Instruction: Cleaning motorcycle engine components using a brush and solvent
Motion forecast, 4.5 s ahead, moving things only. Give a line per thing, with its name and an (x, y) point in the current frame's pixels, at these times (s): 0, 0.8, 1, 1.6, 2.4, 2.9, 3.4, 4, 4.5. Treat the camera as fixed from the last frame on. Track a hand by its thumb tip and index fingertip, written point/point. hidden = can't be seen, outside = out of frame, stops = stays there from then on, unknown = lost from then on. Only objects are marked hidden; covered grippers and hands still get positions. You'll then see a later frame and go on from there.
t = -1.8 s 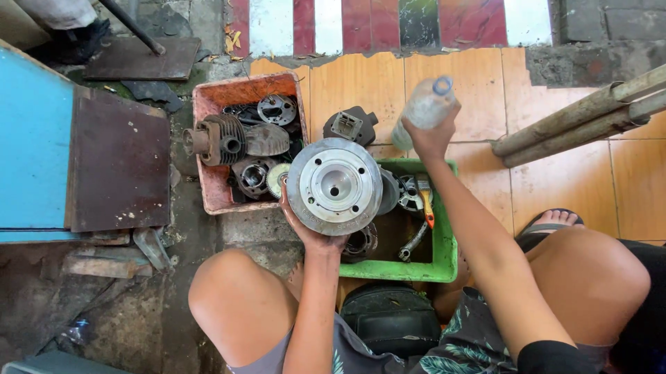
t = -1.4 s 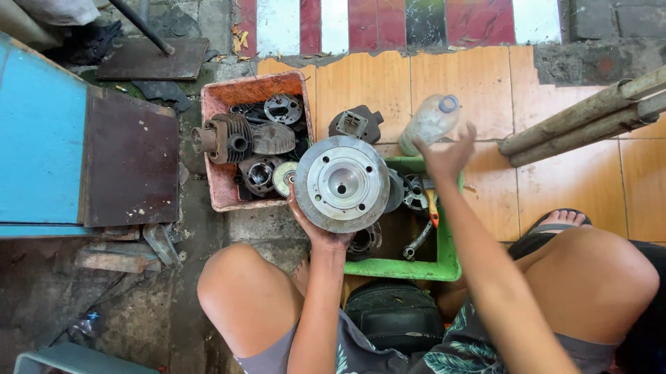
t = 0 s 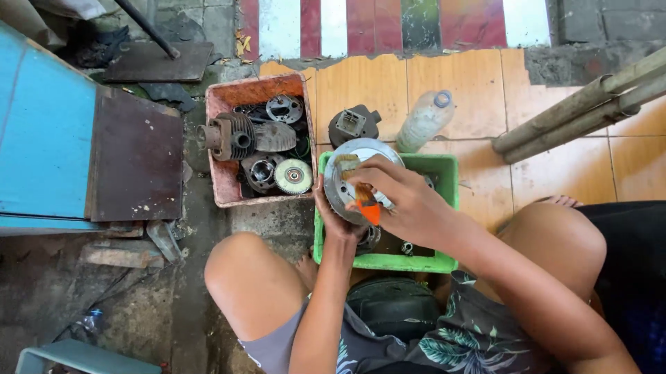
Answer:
round silver cylinder head: (363, 181) (361, 187) (360, 184) (363, 185) (369, 194) (368, 195) (367, 195) (367, 190) (370, 190)
orange-handled brush: (362, 194) (387, 146) (361, 213) (370, 203) (392, 177) (396, 176) (391, 179) (384, 212) (386, 227)
right hand: (354, 195)/(350, 182) (379, 159)/(382, 166) (347, 222)/(353, 231) (354, 205)/(361, 211) (376, 173)/(376, 175) (373, 171)/(376, 175) (383, 174)/(378, 182) (357, 202)/(365, 208) (358, 212)/(362, 218)

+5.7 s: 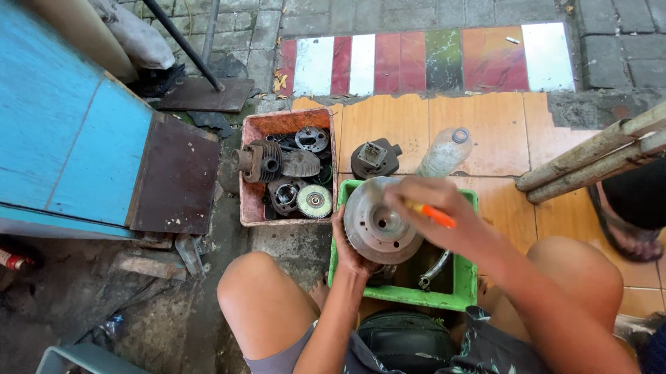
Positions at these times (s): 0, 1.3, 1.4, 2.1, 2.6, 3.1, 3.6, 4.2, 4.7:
round silver cylinder head: (383, 220) (380, 216) (378, 213) (376, 212) (375, 213) (369, 208) (372, 214) (371, 211) (383, 220)
orange-handled brush: (411, 206) (418, 228) (412, 236) (423, 228) (436, 224) (428, 226) (441, 213) (454, 203) (454, 222)
left hand: (339, 207)/(370, 201) (333, 202)/(367, 198) (331, 198)/(363, 192) (328, 197)/(359, 192) (327, 198)/(356, 190) (323, 202)/(347, 193) (324, 201)/(356, 192) (326, 199)/(358, 191) (334, 204)/(363, 199)
right hand: (389, 210)/(388, 215) (392, 229)/(386, 230) (389, 230)/(383, 231) (400, 237)/(390, 236) (409, 225)/(408, 228) (404, 232)/(402, 234) (410, 216)/(410, 215) (427, 208)/(424, 208) (425, 230)/(426, 234)

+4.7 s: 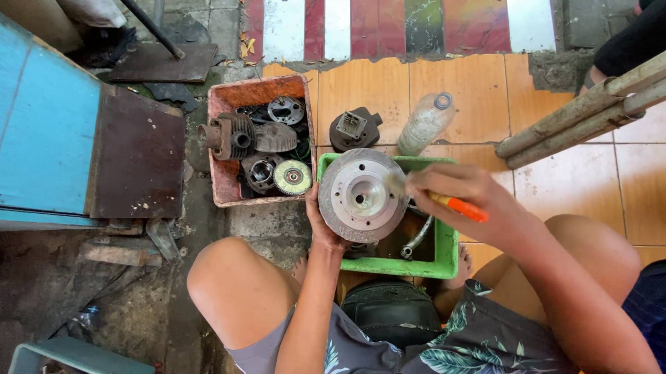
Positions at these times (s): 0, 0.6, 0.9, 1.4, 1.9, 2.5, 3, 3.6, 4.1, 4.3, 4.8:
round silver cylinder head: (362, 195) (366, 193) (367, 196) (370, 200) (375, 202) (374, 199) (372, 197) (376, 203) stops
orange-handled brush: (437, 197) (427, 217) (426, 221) (408, 239) (419, 204) (422, 206) (419, 197) (417, 205) (419, 195) (416, 205) (440, 164)
left hand: (310, 182)/(341, 174) (316, 179)/(346, 172) (319, 182)/(349, 176) (326, 184)/(356, 181) (331, 181)/(359, 178) (330, 182)/(359, 179) (328, 182)/(359, 178) (332, 183)/(361, 178) (331, 183)/(361, 178) (329, 182)/(359, 176) (323, 187)/(349, 181)
right hand: (407, 208)/(408, 212) (397, 229)/(397, 232) (404, 222)/(407, 220) (387, 235)/(387, 240) (396, 204)/(400, 208) (397, 197)/(393, 198) (391, 204)/(386, 202) (392, 212)/(380, 207) (384, 213)/(374, 207) (398, 192)/(387, 183) (407, 174)/(403, 168)

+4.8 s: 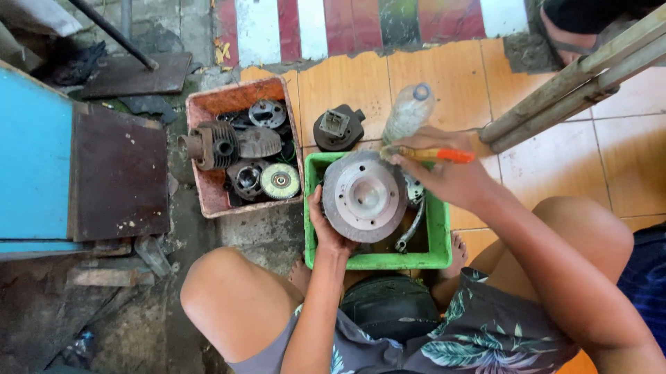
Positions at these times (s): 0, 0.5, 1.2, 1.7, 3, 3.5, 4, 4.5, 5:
round silver cylinder head: (365, 196) (359, 193) (367, 200) (370, 195) (369, 199) (371, 200) (366, 193) (357, 193) (345, 186)
orange-handled brush: (425, 154) (397, 204) (400, 172) (388, 179) (394, 192) (396, 210) (383, 241) (395, 202) (381, 246)
left hand: (312, 187)/(338, 178) (311, 184)/(339, 175) (317, 183)/(346, 175) (324, 183)/(353, 178) (325, 182)/(356, 178) (325, 182)/(356, 178) (318, 183)/(344, 177) (312, 183)/(340, 173) (294, 185)/(315, 169)
right hand: (393, 166)/(389, 160) (378, 199)/(371, 191) (377, 172)/(370, 164) (362, 188)/(359, 188) (369, 193)/(366, 188) (363, 206)/(374, 212) (358, 246)/(358, 245) (377, 202)/(374, 197) (368, 224)/(365, 222)

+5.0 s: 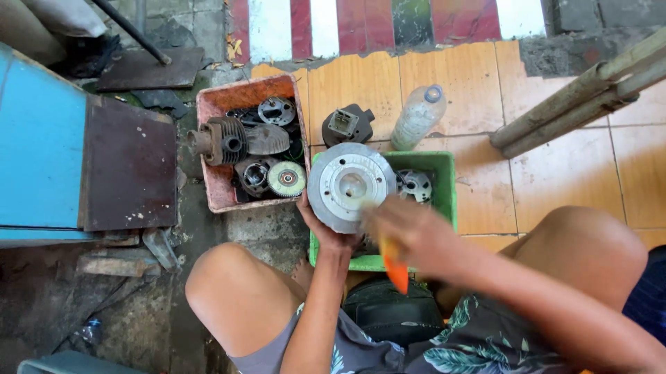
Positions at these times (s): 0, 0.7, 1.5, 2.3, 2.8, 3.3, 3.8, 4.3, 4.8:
round silver cylinder head: (352, 187) (357, 192) (355, 192) (357, 192) (363, 193) (366, 196) stops
orange-handled brush: (387, 249) (428, 167) (427, 201) (423, 212) (434, 173) (413, 194) (385, 230) (408, 186) (402, 218)
left hand: (301, 184)/(323, 168) (307, 186)/(326, 175) (305, 184)/(328, 174) (307, 186)/(333, 176) (309, 185)/(338, 175) (315, 186)/(344, 178) stops
right hand: (375, 227)/(371, 225) (393, 184)/(390, 174) (391, 209)/(381, 200) (388, 218)/(378, 208) (391, 190)/(393, 176) (389, 184)/(386, 176) (369, 213)/(364, 212) (372, 202)/(383, 205) (372, 216)/(365, 209)

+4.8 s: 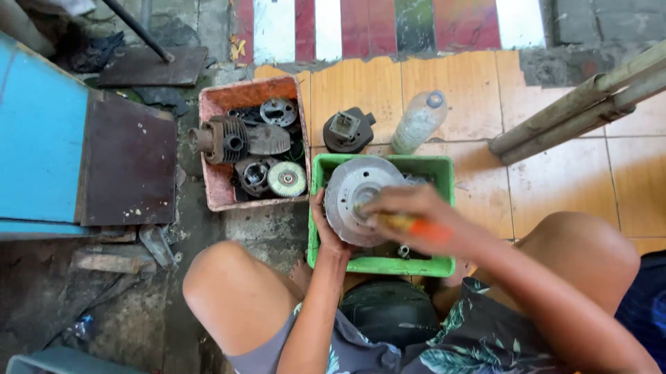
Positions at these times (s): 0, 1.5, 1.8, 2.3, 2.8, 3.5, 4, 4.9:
round silver cylinder head: (365, 201) (359, 196) (367, 200) (372, 199) (376, 198) (372, 208) (360, 198) (357, 176)
orange-handled brush: (402, 221) (389, 217) (415, 188) (389, 254) (387, 225) (388, 244) (395, 238) (358, 222)
left hand: (315, 188)/(343, 181) (315, 187)/(345, 178) (318, 188)/(348, 181) (324, 187)/(354, 182) (335, 195)/(328, 185) (326, 190)/(355, 188) (316, 190)/(343, 183) (316, 182)/(342, 168)
right hand: (372, 218)/(365, 212) (371, 215)/(360, 208) (388, 184)/(380, 171) (360, 229)/(360, 231) (355, 232)/(356, 228) (377, 213)/(377, 217) (381, 222)/(379, 220) (352, 234)/(354, 190)

